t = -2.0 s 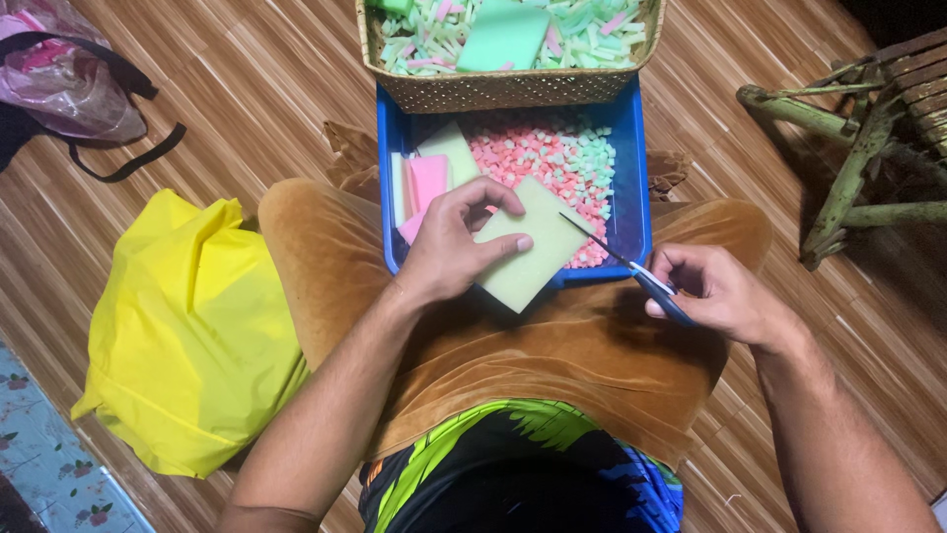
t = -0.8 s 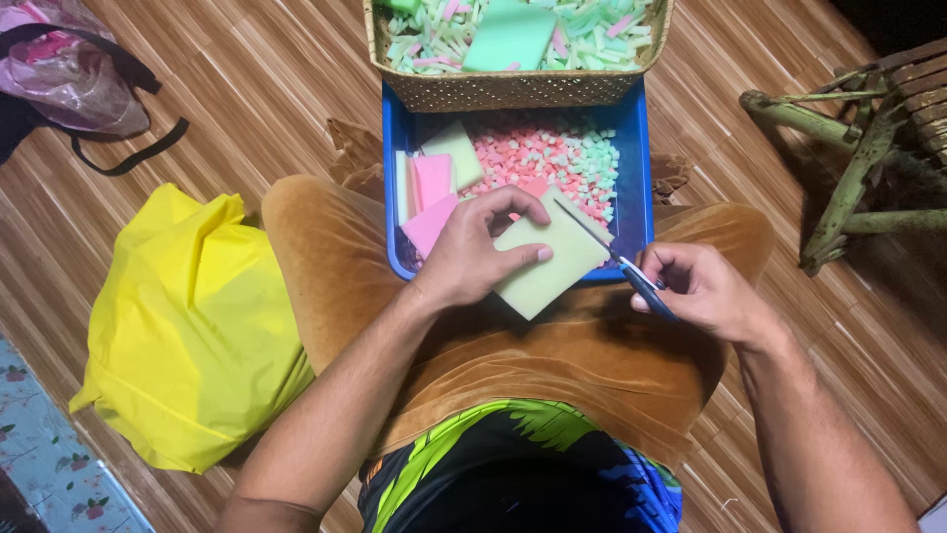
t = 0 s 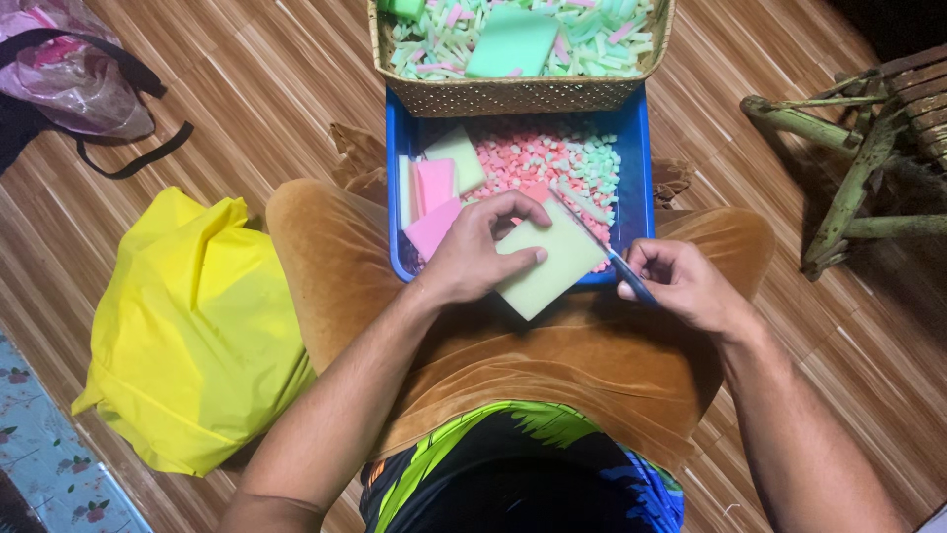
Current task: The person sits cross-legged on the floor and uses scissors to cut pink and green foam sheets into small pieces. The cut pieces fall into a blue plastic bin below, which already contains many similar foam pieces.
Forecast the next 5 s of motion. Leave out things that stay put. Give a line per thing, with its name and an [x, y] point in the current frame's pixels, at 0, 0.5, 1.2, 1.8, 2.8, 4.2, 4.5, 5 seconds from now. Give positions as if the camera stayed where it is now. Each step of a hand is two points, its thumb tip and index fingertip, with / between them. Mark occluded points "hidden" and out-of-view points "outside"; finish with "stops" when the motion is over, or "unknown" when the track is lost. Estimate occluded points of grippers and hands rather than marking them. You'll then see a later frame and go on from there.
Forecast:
blue-handled scissors: [611, 255] [625, 273] [621, 271] [617, 265] [609, 262] [607, 257] [619, 257] [620, 272]
pale yellow-green foam sheet: [542, 258] [512, 233] [523, 244] [527, 243] [542, 259] [536, 258] [516, 235] [524, 243]
left hand: [542, 256]/[543, 227] [511, 233]/[505, 206] [522, 245]/[522, 219] [524, 244]/[526, 216] [543, 262]/[549, 234] [537, 261]/[544, 235] [513, 241]/[514, 208] [520, 252]/[519, 230]
right hand: [622, 290]/[637, 289] [639, 312]/[650, 305] [635, 309]/[645, 300] [634, 305]/[648, 298] [621, 303]/[636, 295] [613, 290]/[627, 290] [634, 295]/[640, 291] [635, 313]/[646, 304]

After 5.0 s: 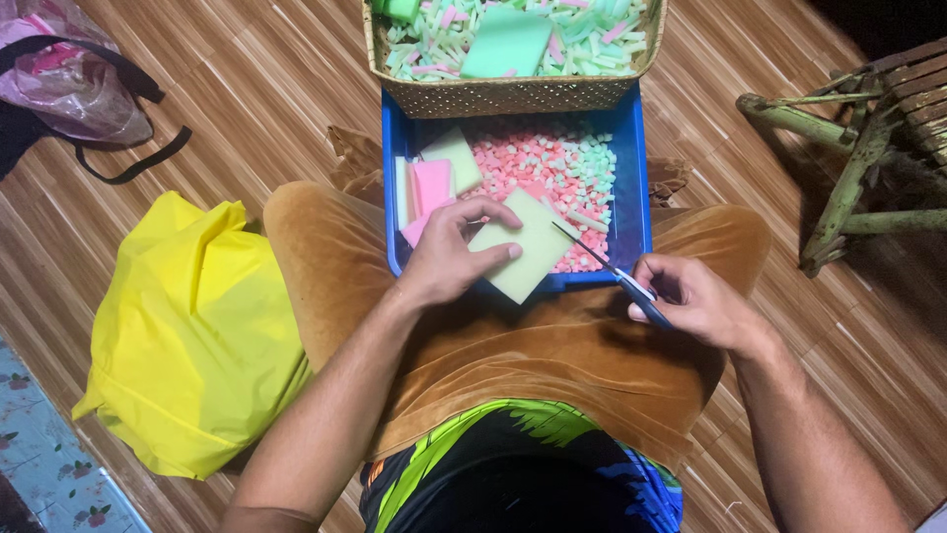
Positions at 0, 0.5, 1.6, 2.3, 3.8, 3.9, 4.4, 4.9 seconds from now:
pale yellow-green foam sheet: [519, 244] [524, 245] [535, 250] [542, 260] [520, 240] [521, 240] [522, 241] [534, 249]
left hand: [516, 254]/[514, 232] [521, 253]/[520, 231] [531, 258]/[535, 233] [543, 266]/[550, 241] [522, 245]/[518, 219] [524, 246]/[520, 221] [524, 246]/[521, 220] [533, 253]/[534, 227]

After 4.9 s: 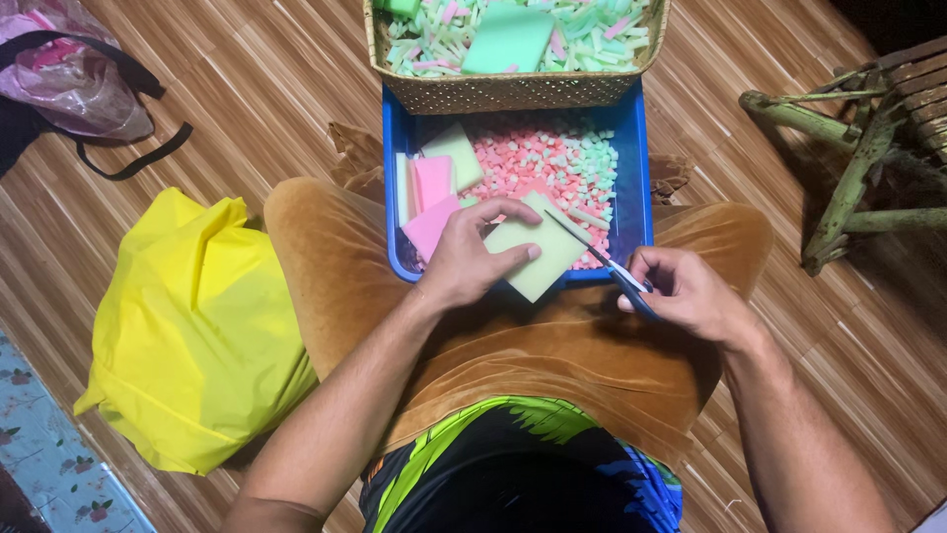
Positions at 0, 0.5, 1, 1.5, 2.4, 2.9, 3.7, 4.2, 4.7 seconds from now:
pale yellow-green foam sheet: [534, 247] [541, 256] [539, 256] [537, 255] [506, 231] [519, 237] [524, 238] [535, 247] [538, 252]
left hand: [534, 251]/[535, 225] [544, 263]/[550, 238] [540, 260]/[548, 235] [538, 263]/[550, 236] [509, 236]/[502, 211] [519, 246]/[515, 219] [524, 249]/[521, 219] [534, 256]/[535, 228] [540, 262]/[543, 233]

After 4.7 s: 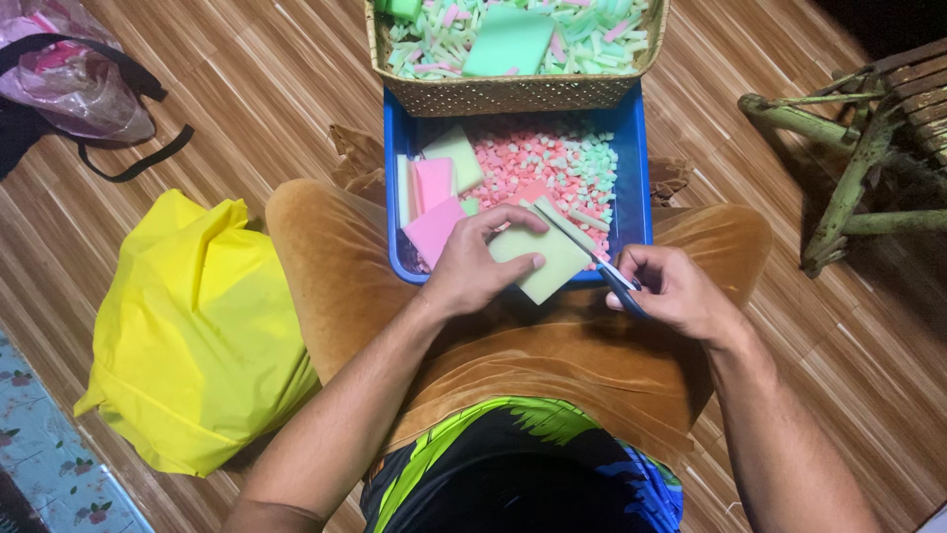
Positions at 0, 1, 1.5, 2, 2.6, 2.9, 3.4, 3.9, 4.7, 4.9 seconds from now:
pale yellow-green foam sheet: [537, 252] [511, 230] [496, 221] [516, 231] [519, 229] [518, 228] [525, 236] [531, 243] [517, 234] [492, 215]
left hand: [540, 262]/[542, 233] [508, 235]/[505, 216] [500, 230]/[490, 200] [518, 242]/[511, 212] [524, 240]/[516, 211] [523, 239]/[515, 209] [528, 251]/[522, 218] [539, 254]/[535, 222] [521, 240]/[515, 215] [491, 222]/[486, 203]
right hand: [611, 302]/[629, 296] [620, 292]/[629, 287] [615, 308]/[612, 296] [609, 310]/[608, 296] [609, 303]/[612, 297] stops

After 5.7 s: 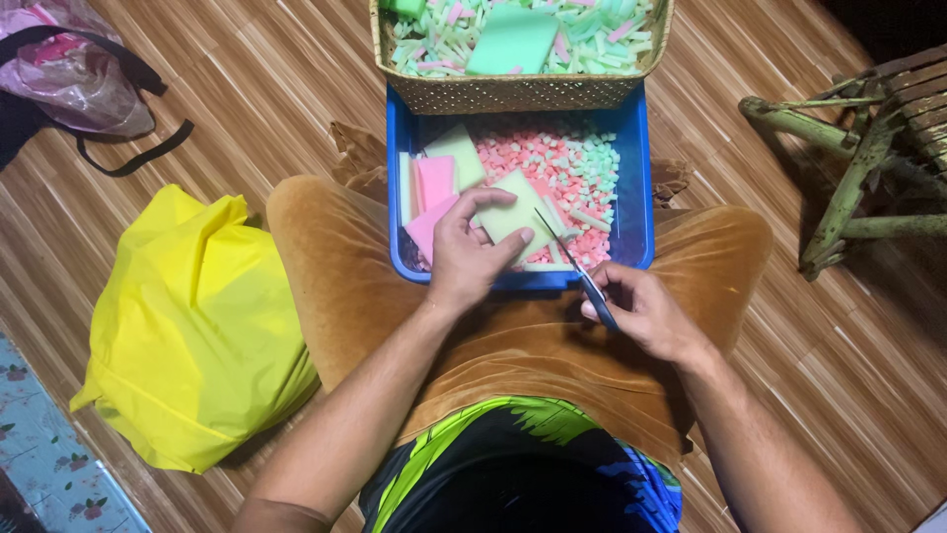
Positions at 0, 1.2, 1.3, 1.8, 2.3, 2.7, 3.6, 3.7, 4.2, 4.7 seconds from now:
blue-handled scissors: [580, 271] [575, 257] [576, 257] [572, 253] [572, 252] [592, 256] [576, 268] stops
pale yellow-green foam sheet: [516, 216] [524, 219] [524, 219] [529, 228] [530, 231] [510, 217] stops
left hand: [527, 230]/[513, 201] [533, 237]/[519, 202] [533, 239]/[519, 204] [538, 246]/[525, 211] [541, 251]/[530, 215] [512, 229]/[503, 202] [524, 233]/[507, 200] stops
right hand: [585, 310]/[589, 301] [580, 295]/[590, 295] [580, 296]/[590, 295] [576, 289]/[587, 292] [575, 286]/[584, 290] [591, 289]/[597, 292] [582, 306]/[587, 299] stops

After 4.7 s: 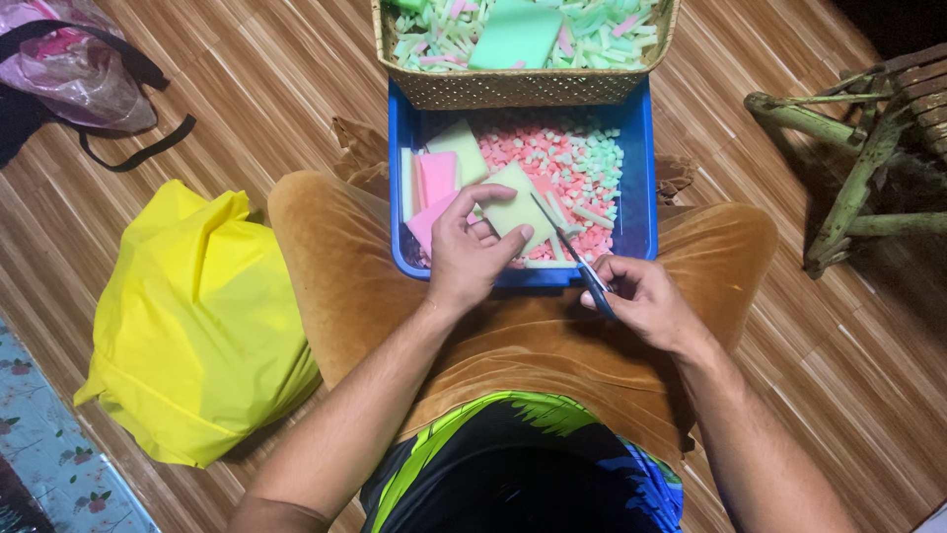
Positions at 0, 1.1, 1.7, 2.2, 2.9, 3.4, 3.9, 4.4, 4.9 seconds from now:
pale yellow-green foam sheet: [516, 210] [537, 229] [492, 195] [514, 209] [516, 207] [530, 216] [536, 224] [512, 207] [509, 199]
left hand: [526, 231]/[510, 193] [544, 253]/[535, 214] [500, 216]/[483, 181] [525, 233]/[509, 195] [526, 231]/[508, 193] [539, 240]/[525, 201] [544, 247]/[531, 209] [518, 227]/[504, 197] [521, 224]/[503, 192]

